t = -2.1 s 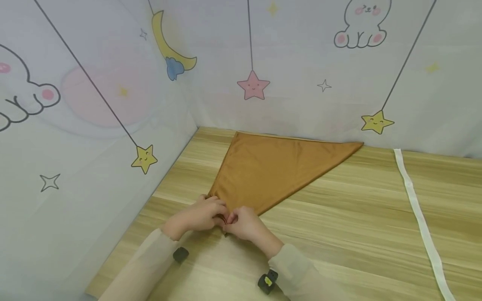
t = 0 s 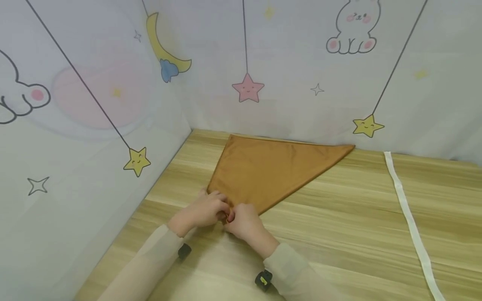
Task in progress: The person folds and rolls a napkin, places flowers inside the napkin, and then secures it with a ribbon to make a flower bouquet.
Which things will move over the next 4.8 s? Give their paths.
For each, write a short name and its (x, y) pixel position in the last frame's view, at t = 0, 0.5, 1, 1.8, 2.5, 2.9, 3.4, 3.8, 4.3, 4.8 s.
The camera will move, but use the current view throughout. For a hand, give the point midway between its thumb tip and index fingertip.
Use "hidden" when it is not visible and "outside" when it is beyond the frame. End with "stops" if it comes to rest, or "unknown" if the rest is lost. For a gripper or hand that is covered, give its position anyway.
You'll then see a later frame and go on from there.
left hand: (222, 215) (222, 215) (225, 211) (230, 213) (230, 209) (235, 211) (236, 209) (240, 209) (242, 209) (237, 204)
right hand: (226, 225) (231, 224) (232, 223) (232, 220) (240, 217) (239, 219) (243, 217) (242, 215) (244, 218) (248, 215)

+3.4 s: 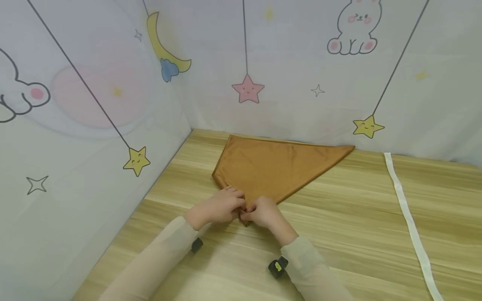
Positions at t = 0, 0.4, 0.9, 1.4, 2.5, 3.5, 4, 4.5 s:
left hand: (236, 209) (240, 210) (242, 209) (238, 204) (242, 203) (241, 198) (243, 197) (236, 189)
right hand: (243, 217) (242, 216) (244, 218) (248, 215) (256, 213) stops

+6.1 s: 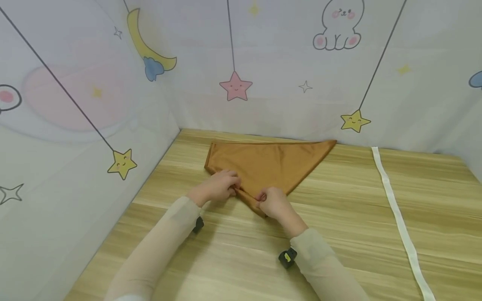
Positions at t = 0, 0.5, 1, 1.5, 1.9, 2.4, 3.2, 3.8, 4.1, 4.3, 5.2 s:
left hand: (232, 190) (236, 186) (237, 189) (240, 189) (242, 188) (241, 189) (246, 187) (246, 190) (249, 190) (250, 190) (253, 191)
right hand: (252, 202) (252, 203) (255, 200) (257, 202) (258, 204) (261, 201) (260, 201) (262, 198) (263, 201) (264, 200) (265, 198)

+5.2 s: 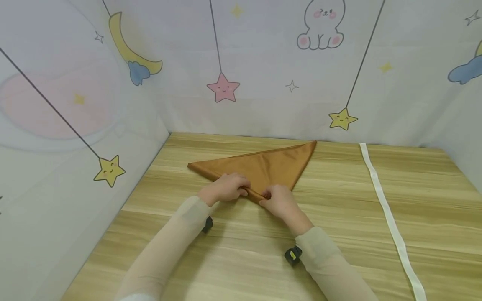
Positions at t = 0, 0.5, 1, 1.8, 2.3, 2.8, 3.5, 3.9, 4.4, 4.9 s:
right hand: (256, 198) (258, 196) (259, 198) (262, 194) stops

